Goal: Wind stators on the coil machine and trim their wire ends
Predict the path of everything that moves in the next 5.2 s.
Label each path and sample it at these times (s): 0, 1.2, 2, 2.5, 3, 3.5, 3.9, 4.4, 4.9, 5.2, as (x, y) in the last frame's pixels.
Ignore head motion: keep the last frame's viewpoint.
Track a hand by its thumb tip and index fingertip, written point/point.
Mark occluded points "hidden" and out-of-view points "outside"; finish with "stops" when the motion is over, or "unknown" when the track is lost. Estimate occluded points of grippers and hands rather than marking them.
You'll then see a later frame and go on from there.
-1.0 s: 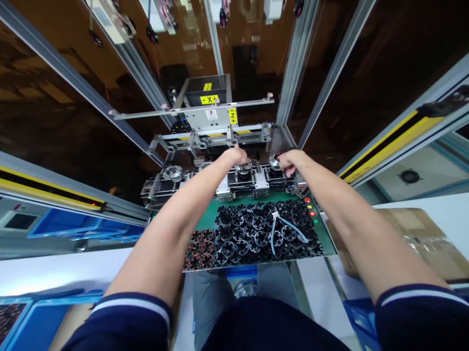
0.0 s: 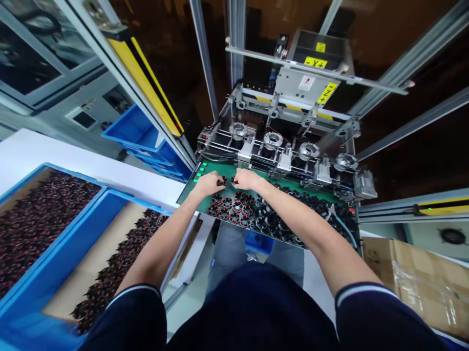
copper-wound stator: (221, 181) (220, 191) stops
copper-wound stator: (234, 181) (229, 193) stops
unwound black and silver stator: hidden (268, 213) (249, 145) (260, 149) (294, 197) (291, 200) (257, 157) (247, 145) (245, 156) (212, 163)
unwound black and silver stator: hidden (295, 220) (288, 159) (293, 163) (321, 203) (318, 202) (291, 164) (288, 157) (293, 143) (280, 131)
left hand: (224, 186)/(221, 183) (273, 228)/(273, 221) (260, 149)/(248, 139) (263, 157)/(254, 143) (291, 199)/(277, 183) (300, 206)/(288, 188) (264, 165)/(258, 148) (254, 156)/(249, 142) (247, 164)/(247, 151) (209, 161)/(213, 160)
right hand: (235, 186)/(237, 185) (285, 231)/(285, 225) (283, 161)/(288, 151) (286, 164)/(292, 156) (332, 211)/(326, 193) (321, 209)/(312, 193) (289, 167)/(289, 159) (278, 158)/(287, 151) (279, 146)/(288, 133) (270, 137)/(279, 123)

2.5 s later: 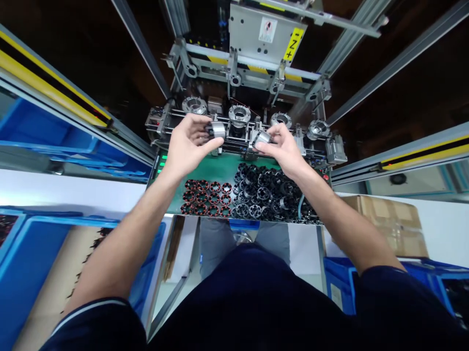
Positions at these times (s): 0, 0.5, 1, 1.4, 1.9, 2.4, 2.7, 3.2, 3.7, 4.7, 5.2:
unwound black and silver stator: (216, 130) (249, 189) (248, 194) (212, 142) (206, 127) (204, 143) (165, 157) (178, 161) (173, 153) (194, 96) (194, 99)
unwound black and silver stator: (262, 140) (294, 189) (290, 189) (258, 144) (258, 133) (260, 115) (244, 102) (242, 107) (239, 110) stops
left hand: (225, 140)/(210, 121) (255, 201)/(239, 177) (267, 209)/(254, 179) (225, 151)/(215, 129) (217, 138)/(210, 121) (208, 151)/(206, 134) (160, 154)/(167, 152) (170, 157)/(177, 154) (168, 150)/(175, 151) (159, 146)/(179, 148) (155, 145)/(178, 152)
right hand: (253, 144)/(260, 132) (308, 204)/(300, 176) (295, 204)/(284, 178) (255, 150)/(255, 137) (246, 137)/(256, 126) (245, 121)/(254, 103) (233, 111)/(242, 91) (237, 120)/(235, 105) (177, 155)/(172, 138) (191, 108)/(192, 93) (196, 130)/(189, 94)

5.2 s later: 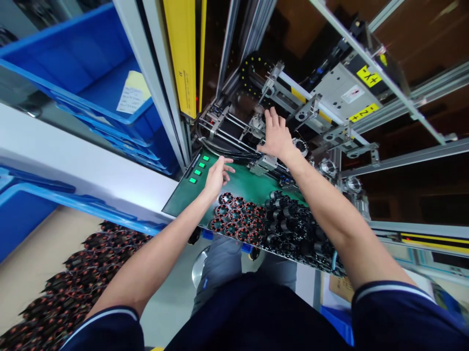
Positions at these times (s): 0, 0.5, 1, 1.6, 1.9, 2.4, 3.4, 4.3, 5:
unwound black and silver stator: hidden hidden (292, 216) (322, 173) (317, 178) (407, 246) (426, 257) (320, 175) (308, 243)
unwound black and silver stator: hidden hidden (309, 223) (360, 193) (345, 192) (441, 267) (436, 269) (349, 192) (368, 177)
left hand: (225, 152)/(233, 162) (253, 178)/(247, 176) (293, 235)/(293, 232) (329, 186)/(324, 170) (327, 188)/(316, 172) (428, 257)/(389, 232) (460, 278)/(410, 246) (331, 188)/(318, 170) (320, 247)/(298, 228)
right hand: (253, 145)/(262, 112) (307, 198)/(305, 184) (303, 237)/(300, 234) (350, 197)/(356, 188) (336, 194)/(343, 187) (467, 279)/(423, 253) (458, 283)/(415, 246) (345, 194)/(346, 185) (359, 182)/(365, 172)

